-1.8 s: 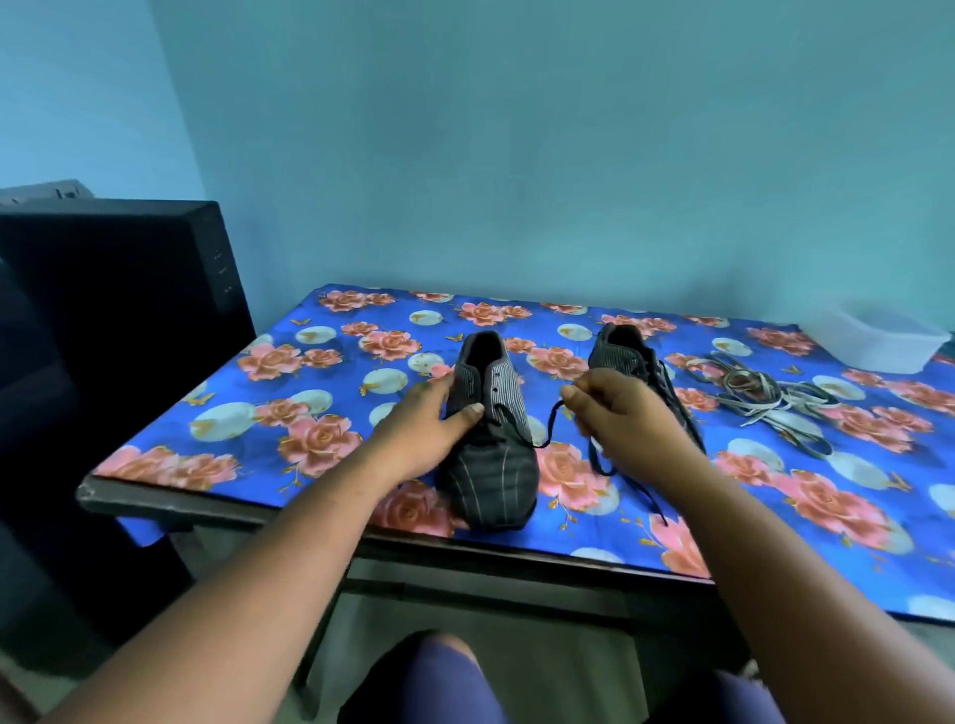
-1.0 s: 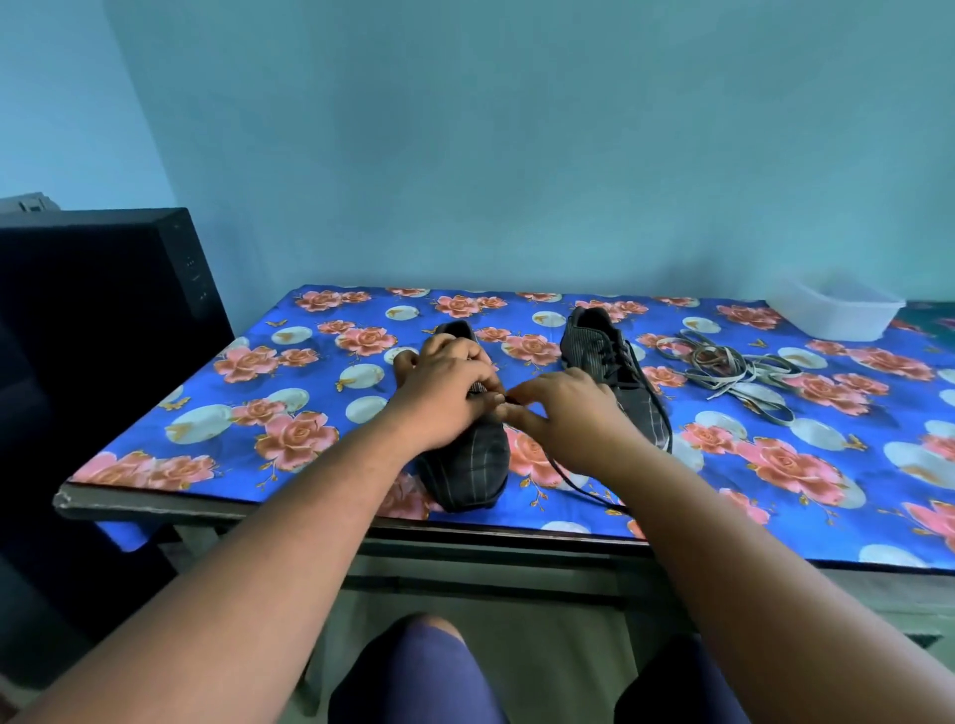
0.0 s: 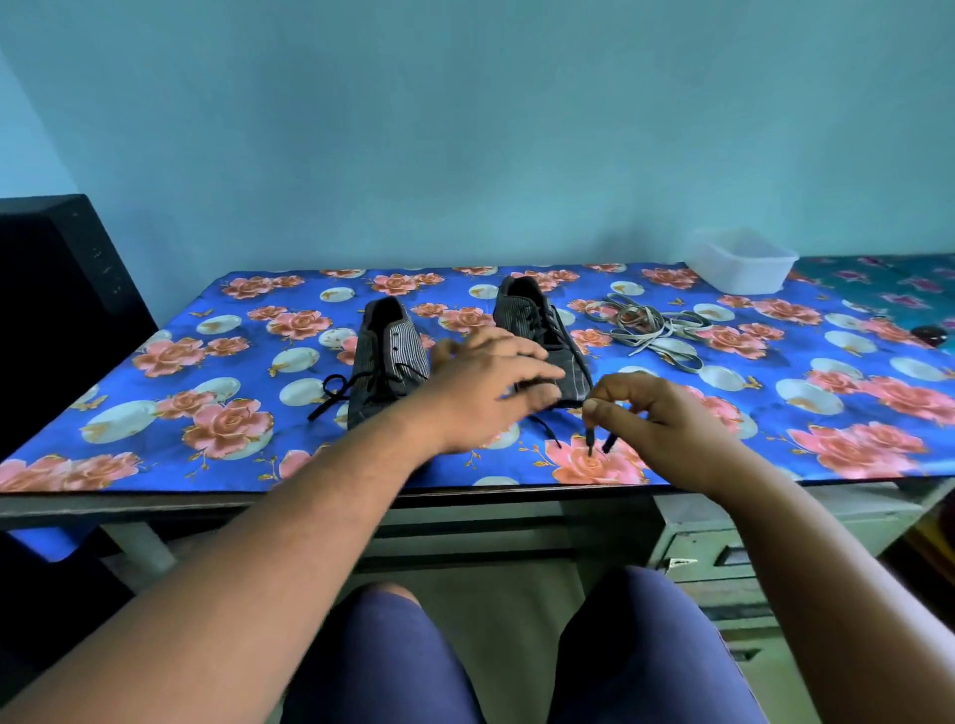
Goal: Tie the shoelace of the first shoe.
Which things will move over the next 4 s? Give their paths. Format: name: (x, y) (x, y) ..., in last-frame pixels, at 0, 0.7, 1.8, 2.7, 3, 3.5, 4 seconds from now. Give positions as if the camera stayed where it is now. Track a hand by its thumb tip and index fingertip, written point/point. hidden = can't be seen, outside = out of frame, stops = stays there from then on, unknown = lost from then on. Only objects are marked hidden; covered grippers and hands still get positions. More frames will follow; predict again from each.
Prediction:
black shoe with white stitching: (388, 373) (388, 373) (392, 396) stops
black shoelace: (560, 406) (566, 408) (383, 350) (377, 363) (377, 365) stops
left hand: (560, 394)/(560, 382) (522, 422)/(513, 412) (380, 345)/(357, 346) (358, 347)/(347, 342) (364, 354)/(356, 345) (359, 363)/(363, 351) (361, 353)/(357, 336)
right hand: (588, 407)/(591, 427) (645, 321)/(643, 341) (388, 347)/(386, 351) (380, 357)/(385, 362) (374, 353)/(382, 358) (383, 352)/(393, 360) (373, 363)/(373, 356)

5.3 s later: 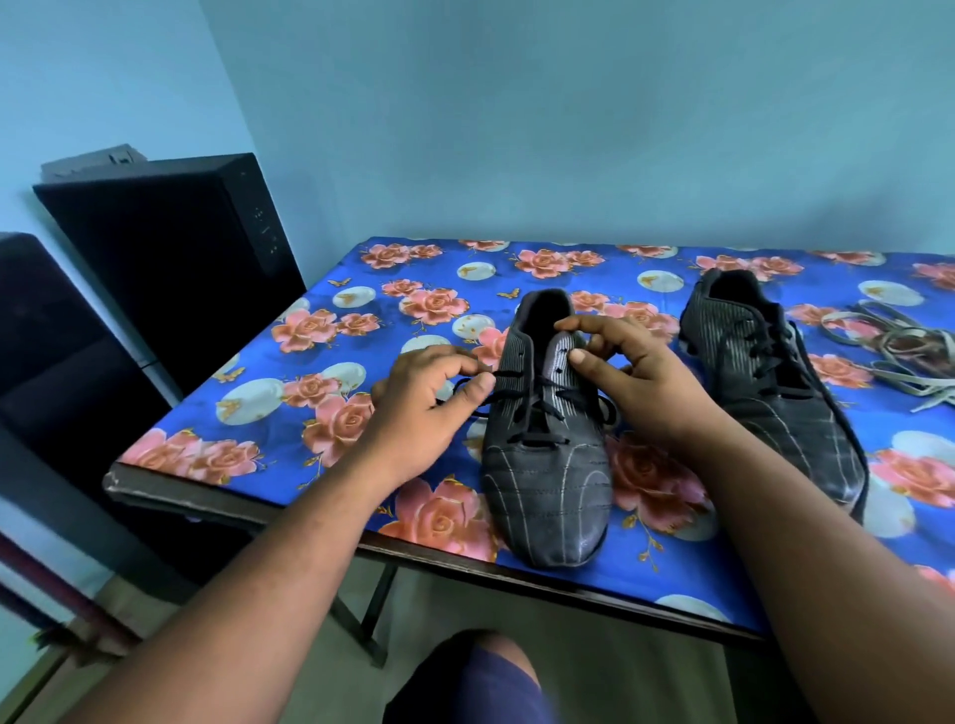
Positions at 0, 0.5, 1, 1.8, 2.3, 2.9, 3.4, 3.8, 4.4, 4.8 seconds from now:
black shoelace: (495, 382) (442, 367) (486, 377) (511, 380) (516, 379) (513, 378) (500, 379) (473, 382) (471, 394) (444, 412)
left hand: (489, 371)/(489, 368) (381, 344)/(371, 360) (507, 370)/(502, 350) (505, 375)/(507, 369) (505, 368)/(508, 376) (505, 364)/(513, 381) (503, 358)/(498, 376) (467, 371)/(457, 373) (466, 396)/(448, 421) (432, 446)/(395, 489)
right hand: (572, 354)/(559, 327) (569, 354)/(558, 326) (563, 358)/(554, 322) (520, 370)/(519, 369) (517, 375)/(517, 372) (522, 365)/(530, 384) (556, 339)/(542, 340) (555, 343)/(535, 328) (513, 420)/(525, 380) (515, 419)/(532, 431)

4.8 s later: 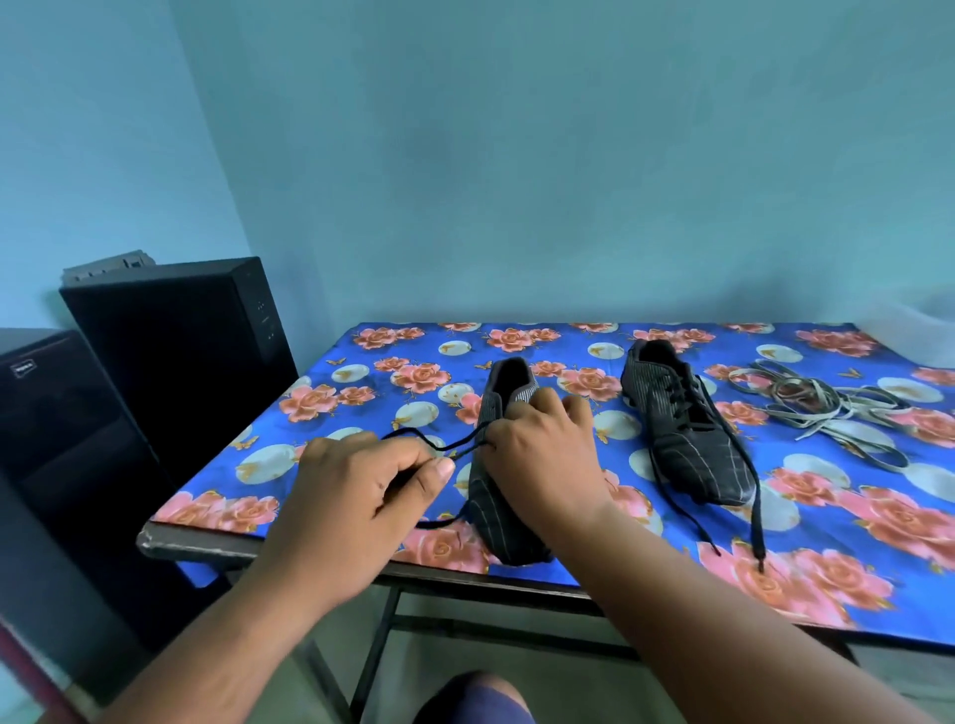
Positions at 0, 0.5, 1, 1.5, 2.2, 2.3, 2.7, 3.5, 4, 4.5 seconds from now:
black shoe with white stitching: (507, 460) (517, 466) (517, 466) (517, 466) (530, 467) (533, 471) (526, 496) (520, 466) stops
black shoelace: (445, 448) (477, 460) (523, 434) (553, 384) (661, 297) (663, 325) (556, 467) (514, 447) (520, 456) (515, 447)
left hand: (443, 461)/(416, 498) (471, 449)/(494, 420) (516, 435)/(521, 429) (512, 427)/(515, 438) (533, 439)/(531, 451) (554, 434)/(548, 436) (560, 384)/(568, 388) (506, 405)/(509, 402) (511, 406)/(518, 410) (511, 415)/(522, 417)
right hand: (496, 458)/(510, 465) (482, 434)/(474, 427) (529, 414)/(529, 424) (576, 343)/(564, 362) (830, 119)/(828, 138) (791, 173)/(788, 189) (553, 408)/(553, 431) (529, 405)/(500, 385) (550, 406)/(526, 392) (539, 421)/(540, 412)

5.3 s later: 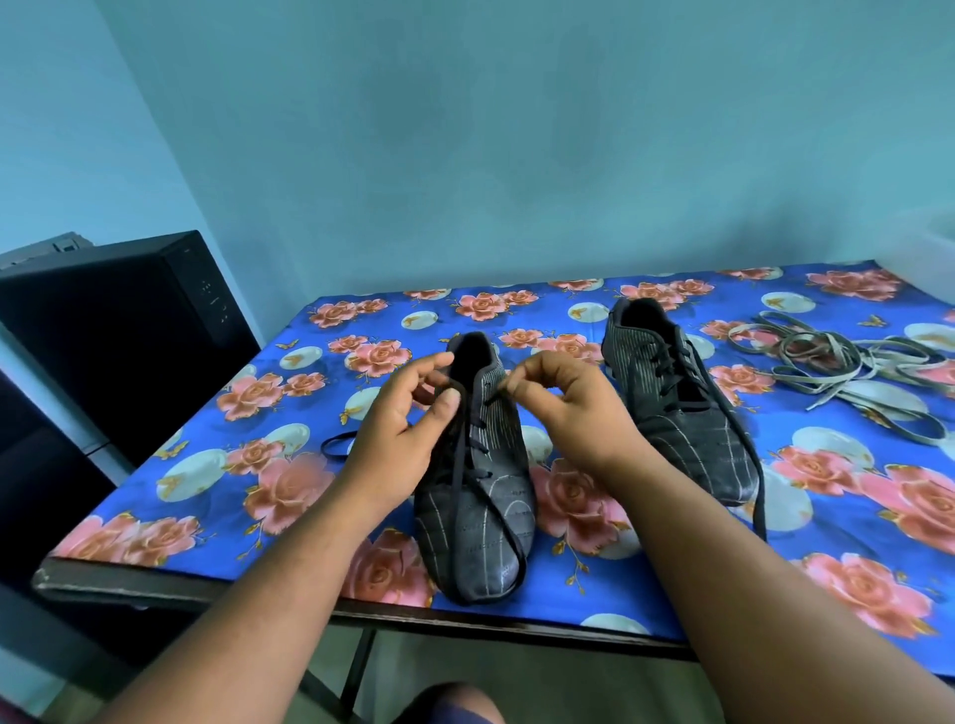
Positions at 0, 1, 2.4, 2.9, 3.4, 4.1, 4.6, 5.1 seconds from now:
black shoe with white stitching: (476, 467) (471, 467) (470, 467) (469, 468) (470, 466) (467, 470) (466, 471) (458, 475)
black shoelace: (477, 425) (529, 366) (496, 402) (479, 418) (484, 410) (467, 409) (474, 402) (470, 409)
left hand: (456, 394)/(455, 360) (433, 415)/(435, 427) (439, 429)/(438, 420) (439, 429)/(448, 434) (440, 425)/(436, 418) (397, 421)/(412, 433) (390, 435)/(387, 457) (353, 472)/(350, 494)
right hand: (514, 386)/(512, 394) (583, 325)/(581, 339) (515, 376)/(509, 370) (487, 401)/(487, 403) (498, 386)/(495, 403) (491, 378)/(486, 396) (505, 364)/(519, 376) (559, 373)/(577, 387)

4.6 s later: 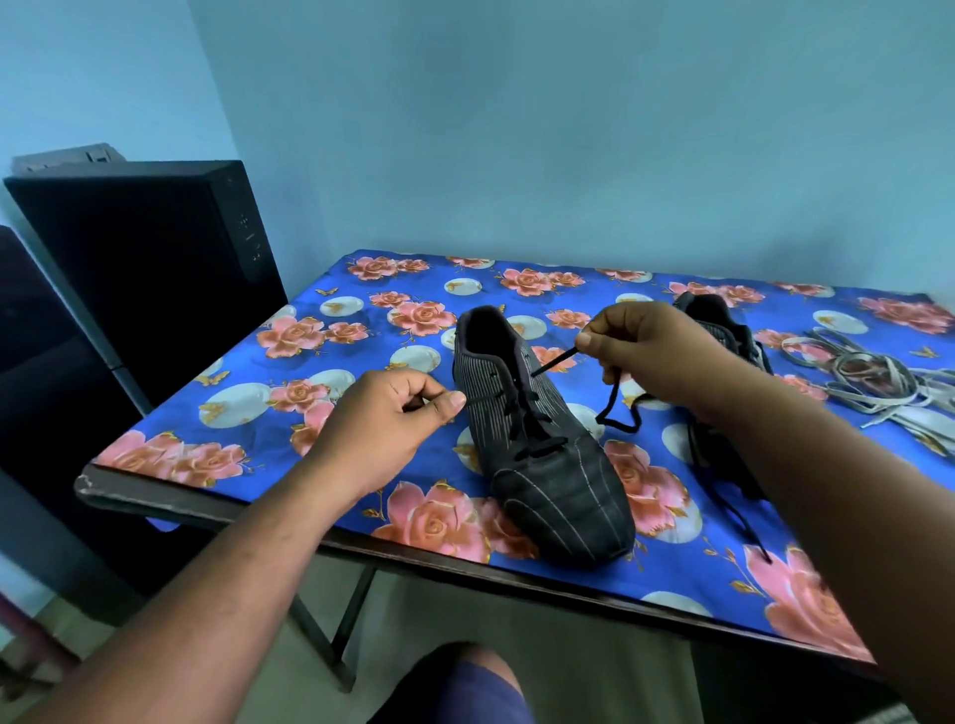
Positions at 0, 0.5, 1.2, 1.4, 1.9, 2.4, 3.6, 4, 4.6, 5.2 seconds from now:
black shoelace: (545, 370) (549, 375) (617, 473) (619, 536) (669, 597) (705, 532) (520, 405) (515, 400) (503, 392) (502, 390)
left hand: (457, 391)/(450, 412) (418, 422)/(413, 443) (507, 592)/(508, 612) (551, 593)/(535, 582) (576, 518)/(592, 540) (644, 557)/(657, 596) (461, 372)/(479, 366) (479, 383)/(484, 347) (479, 383)/(470, 361) (476, 372)/(477, 370)
right hand: (578, 337)/(589, 352) (648, 351)/(663, 368) (751, 588)/(771, 644) (706, 651)/(728, 722) (862, 708)/outside (869, 426)/(825, 424) (503, 348)/(497, 348) (496, 360)/(487, 360) (500, 371)/(490, 368) (500, 373)/(497, 368)

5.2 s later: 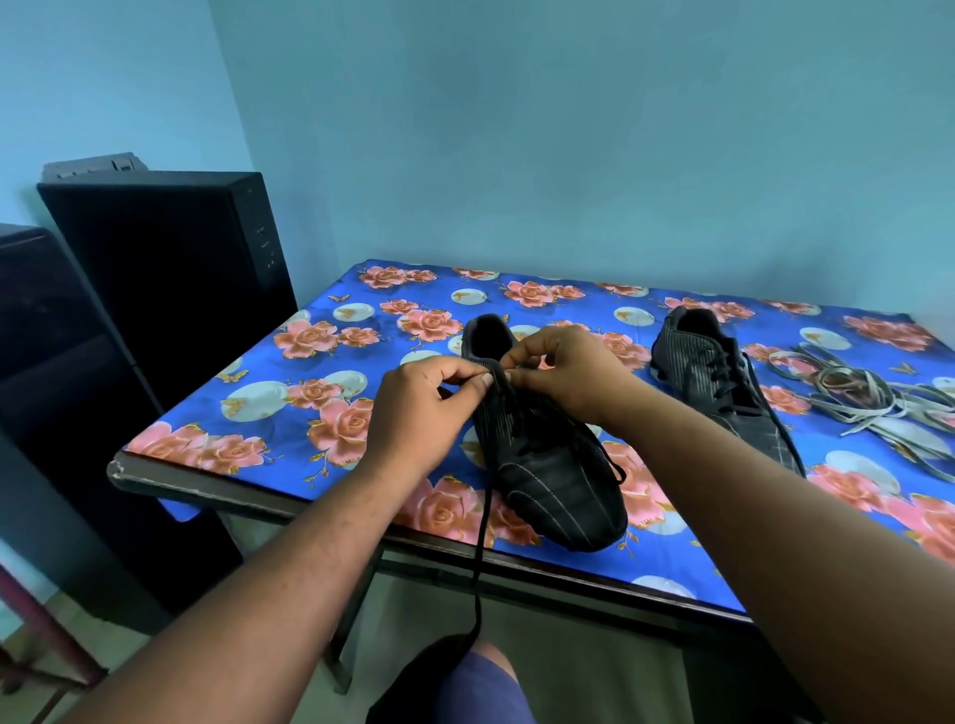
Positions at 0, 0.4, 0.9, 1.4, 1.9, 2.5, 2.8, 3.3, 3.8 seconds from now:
black shoelace: (507, 391) (472, 379) (472, 389) (451, 377) (475, 378) (490, 380) (497, 380) (495, 376) (476, 380)
left hand: (483, 374)/(485, 372) (411, 377)/(420, 382) (465, 380)/(465, 383) (414, 376)/(406, 387) (464, 371)/(455, 368) (484, 371)/(484, 380) (495, 371)/(482, 387) (489, 371)/(483, 378) (449, 381)/(450, 387)
right hand: (506, 376)/(503, 371) (542, 357)/(514, 346) (561, 368)/(523, 346) (567, 369)/(525, 346) (553, 366)/(522, 348) (521, 375)/(509, 364) (507, 370)/(501, 369) (503, 372)/(499, 367) (513, 365)/(507, 364)

